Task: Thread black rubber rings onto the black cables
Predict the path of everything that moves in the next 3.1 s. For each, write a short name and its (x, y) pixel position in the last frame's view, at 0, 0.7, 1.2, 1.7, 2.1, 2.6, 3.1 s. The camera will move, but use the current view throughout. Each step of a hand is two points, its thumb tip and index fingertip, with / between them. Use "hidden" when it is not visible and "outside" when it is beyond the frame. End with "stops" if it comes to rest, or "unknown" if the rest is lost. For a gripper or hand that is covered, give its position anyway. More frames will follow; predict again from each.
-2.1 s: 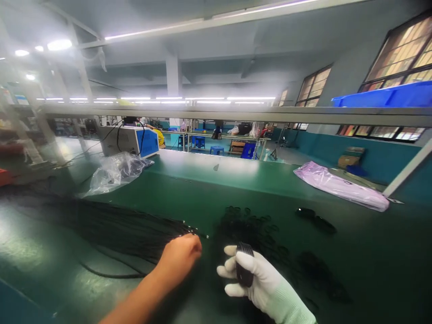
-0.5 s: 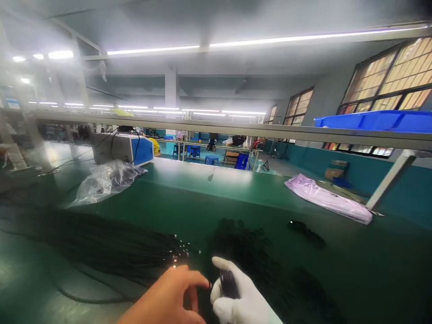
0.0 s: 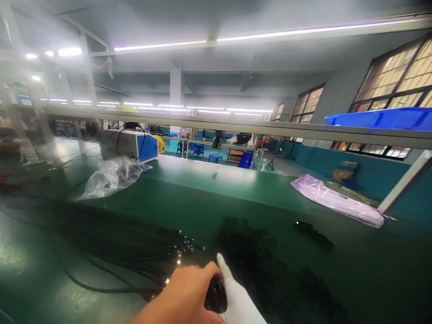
black cable: (216, 294) (219, 293) (235, 290) (224, 277) (216, 281) (213, 283) (213, 291)
left hand: outside/(221, 281) outside/(217, 289) (216, 281)/(221, 283) (217, 281)/(219, 272) (204, 269)/(217, 256) (219, 284)/(211, 288) (200, 278)/(213, 275)
right hand: (216, 282)/(213, 269) (206, 302)/(211, 256) outside/(219, 277) (216, 288)/(216, 255) (227, 306)/(208, 259) (214, 314)/(207, 278) (218, 314)/(206, 280)

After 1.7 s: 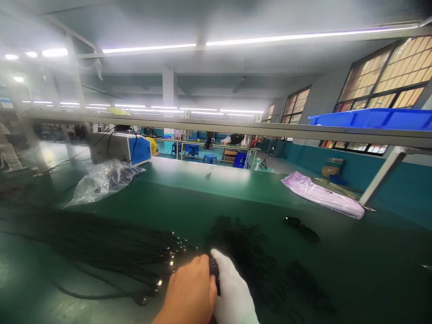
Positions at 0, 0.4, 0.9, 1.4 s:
black cable: (214, 274) (206, 278) (203, 280) (203, 288)
left hand: (207, 278)/(210, 270) (195, 268)/(207, 255) (209, 281)/(201, 286) (190, 277)/(204, 273)
right hand: (206, 286)/(207, 253) (214, 300)/(198, 258) (202, 309)/(196, 276) (205, 308)/(195, 277)

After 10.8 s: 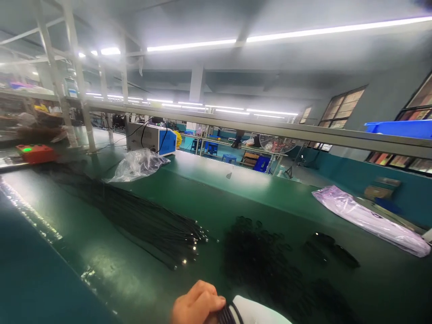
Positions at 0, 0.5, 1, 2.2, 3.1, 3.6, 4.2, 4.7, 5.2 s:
black cable: hidden (234, 309) (226, 296) (228, 292) (247, 263) (250, 269) (228, 281) (247, 277) (236, 276)

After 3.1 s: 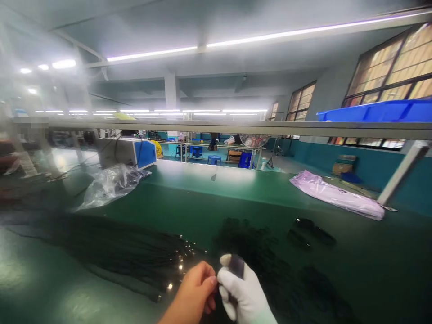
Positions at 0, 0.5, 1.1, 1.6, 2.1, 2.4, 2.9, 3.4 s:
black cable: (235, 273) (236, 281) (219, 298) (233, 293) (223, 293) (220, 288) (215, 289) (211, 287)
left hand: (223, 277)/(217, 282) outside/(215, 318) outside/(218, 300) (213, 276)/(216, 270) (218, 281)/(224, 264) (215, 271)/(215, 271) (211, 285)/(212, 289) (201, 274)/(214, 271)

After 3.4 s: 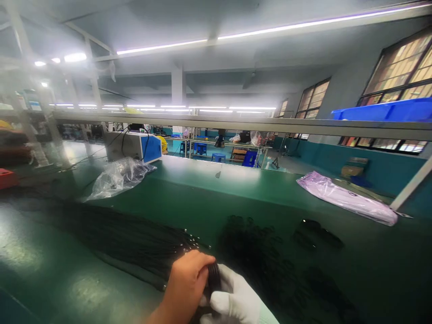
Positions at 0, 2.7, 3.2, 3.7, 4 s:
black cable: hidden (109, 233) (127, 232) (201, 308) (222, 308)
left hand: (202, 268)/(216, 266) (105, 240)/(106, 239) (116, 232)/(129, 233) (192, 293)/(197, 300) (208, 267)/(214, 277)

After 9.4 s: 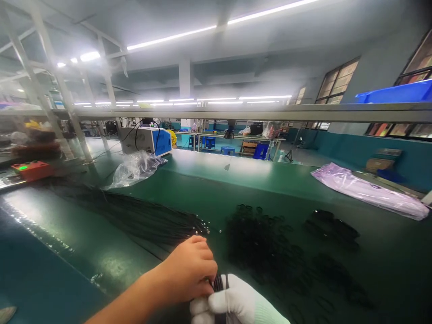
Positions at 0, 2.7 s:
black cable: (219, 290) (227, 298)
left hand: (215, 288)/(208, 279) (217, 281)/(234, 287)

